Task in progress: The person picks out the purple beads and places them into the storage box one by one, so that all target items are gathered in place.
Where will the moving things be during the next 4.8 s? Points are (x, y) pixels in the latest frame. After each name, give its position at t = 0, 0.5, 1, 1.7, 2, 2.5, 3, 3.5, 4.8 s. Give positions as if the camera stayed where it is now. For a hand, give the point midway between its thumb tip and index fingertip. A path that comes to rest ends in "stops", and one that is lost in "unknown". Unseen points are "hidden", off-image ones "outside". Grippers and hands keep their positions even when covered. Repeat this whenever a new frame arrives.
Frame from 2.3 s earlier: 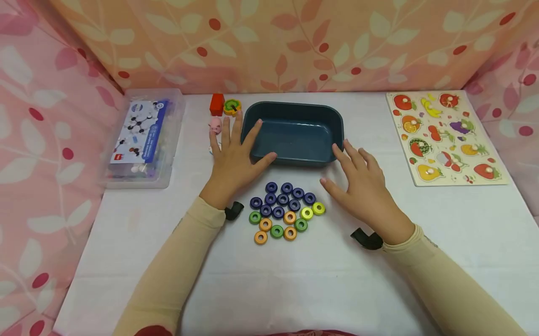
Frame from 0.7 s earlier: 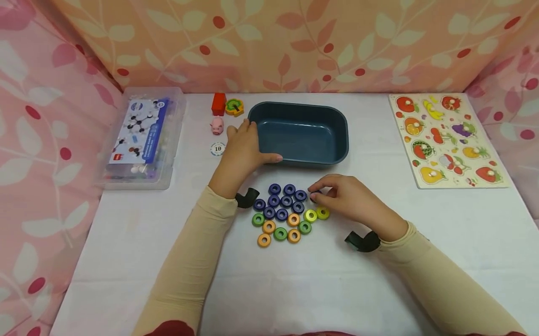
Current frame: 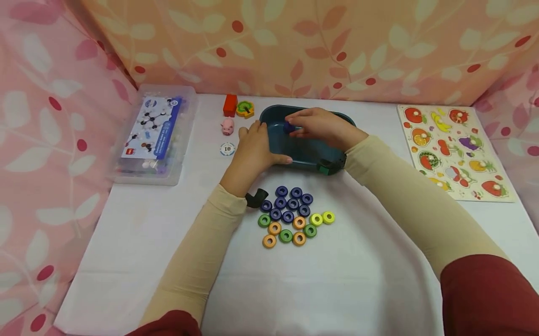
purple ring bead: (307, 199) (307, 199) (307, 199) (306, 198) (309, 178) (289, 128) stops
purple ring bead: (296, 192) (296, 192) (296, 192) (296, 192) (296, 192) (296, 192) (296, 192) (292, 192) (300, 131)
right hand: (287, 120) (277, 122) (307, 163) (305, 193) (307, 172) (289, 126) (300, 140) (290, 192) (298, 127)

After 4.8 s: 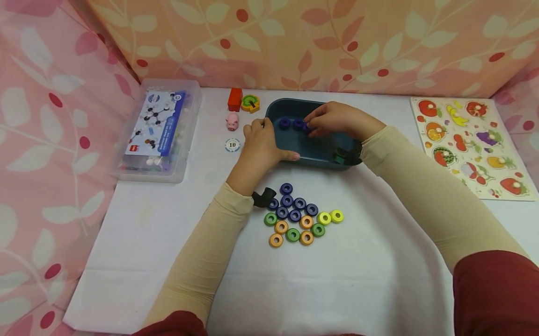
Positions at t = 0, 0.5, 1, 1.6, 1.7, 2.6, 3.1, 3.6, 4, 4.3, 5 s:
purple ring bead: (286, 189) (286, 189) (286, 188) (292, 188) (297, 180) (317, 126) stops
purple ring bead: (299, 203) (299, 203) (299, 203) (299, 203) (299, 203) (299, 203) (299, 203) (301, 199) (309, 188) (332, 128) (330, 128)
right hand: (306, 122) (312, 123) (288, 186) (290, 185) (297, 177) (313, 115) (313, 179) (297, 200) (306, 183) (325, 123) (321, 159)

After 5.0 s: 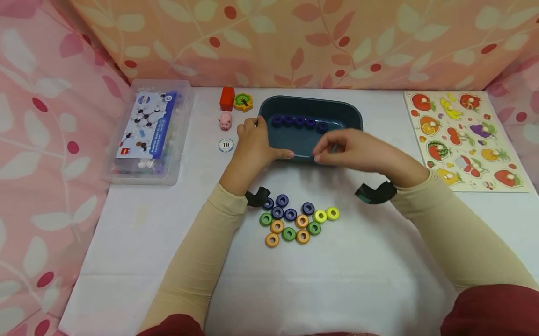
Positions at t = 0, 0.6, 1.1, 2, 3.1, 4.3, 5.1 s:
purple ring bead: (308, 208) (307, 205) (312, 186) (323, 137) stops
purple ring bead: (282, 201) (282, 201) (282, 201) (282, 201) (283, 200) (307, 136) (307, 138)
right hand: (315, 158) (301, 208) (308, 188) (317, 136) (279, 201) (302, 129) (286, 216)

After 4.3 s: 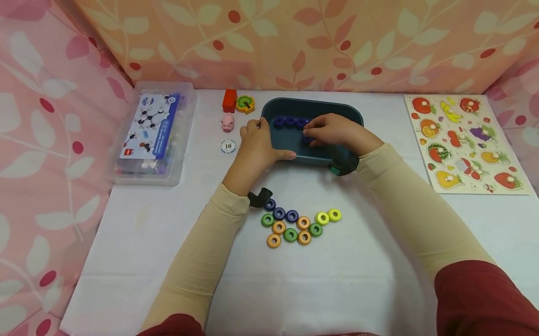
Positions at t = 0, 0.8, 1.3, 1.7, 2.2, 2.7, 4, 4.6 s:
purple ring bead: (291, 217) (291, 215) (298, 193) (300, 134) (295, 137) (295, 137) hidden hidden
purple ring bead: (279, 214) (279, 214) (279, 214) (279, 214) (279, 214) (278, 212) (286, 133) (289, 137)
right hand: (304, 131) (288, 217) (293, 193) (298, 132) (303, 133) (279, 207) (283, 127) (296, 143)

